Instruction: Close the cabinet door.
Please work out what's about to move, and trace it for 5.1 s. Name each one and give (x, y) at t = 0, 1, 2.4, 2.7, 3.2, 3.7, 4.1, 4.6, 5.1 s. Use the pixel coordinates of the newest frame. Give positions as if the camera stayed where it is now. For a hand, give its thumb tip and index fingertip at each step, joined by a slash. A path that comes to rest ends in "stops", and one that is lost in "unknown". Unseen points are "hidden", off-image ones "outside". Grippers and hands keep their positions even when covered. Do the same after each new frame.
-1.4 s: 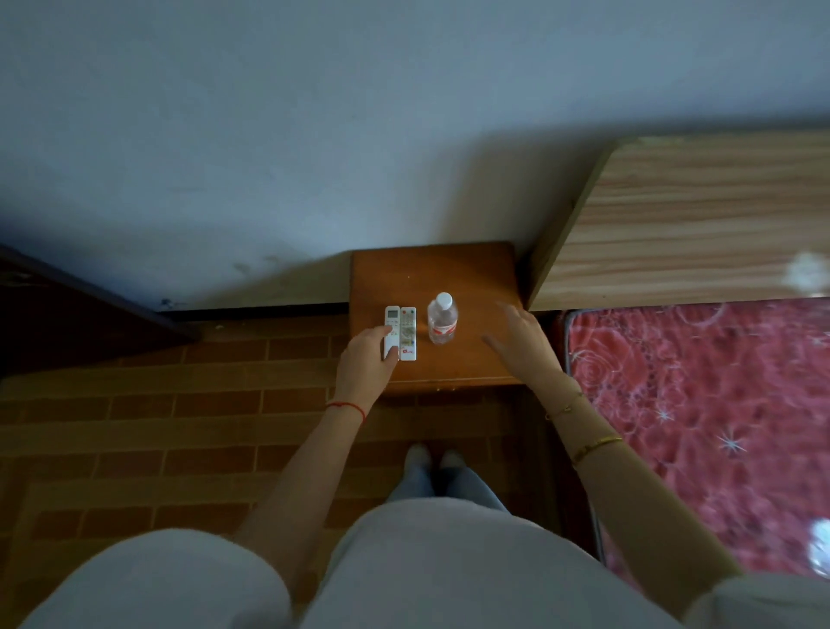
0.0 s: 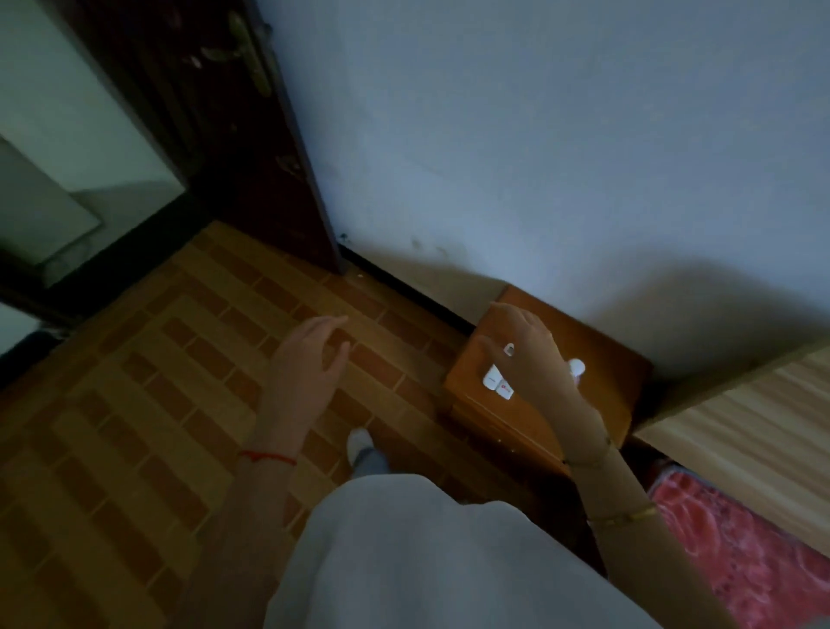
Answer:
left hand: (345, 342)/(345, 314) outside outside outside outside outside outside outside unknown
right hand: (480, 336)/(492, 303) (90, 236)/(86, 211) outside outside outside outside outside outside unknown

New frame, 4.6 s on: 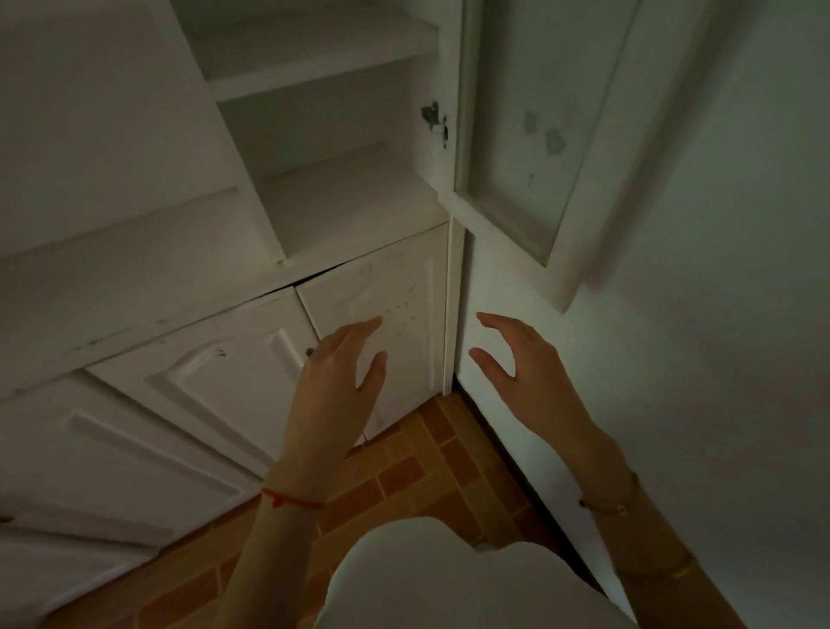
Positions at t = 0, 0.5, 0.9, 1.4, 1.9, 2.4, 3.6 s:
white-framed glass cabinet door: (555, 110) (555, 110) (555, 110) outside outside outside outside
left hand: (382, 354)/(378, 319) (526, 148)/(531, 103) outside outside (658, 17)/outside (472, 45)/outside (183, 23)/outside
right hand: (473, 348)/(477, 314) (637, 134)/(664, 87) outside outside outside outside outside

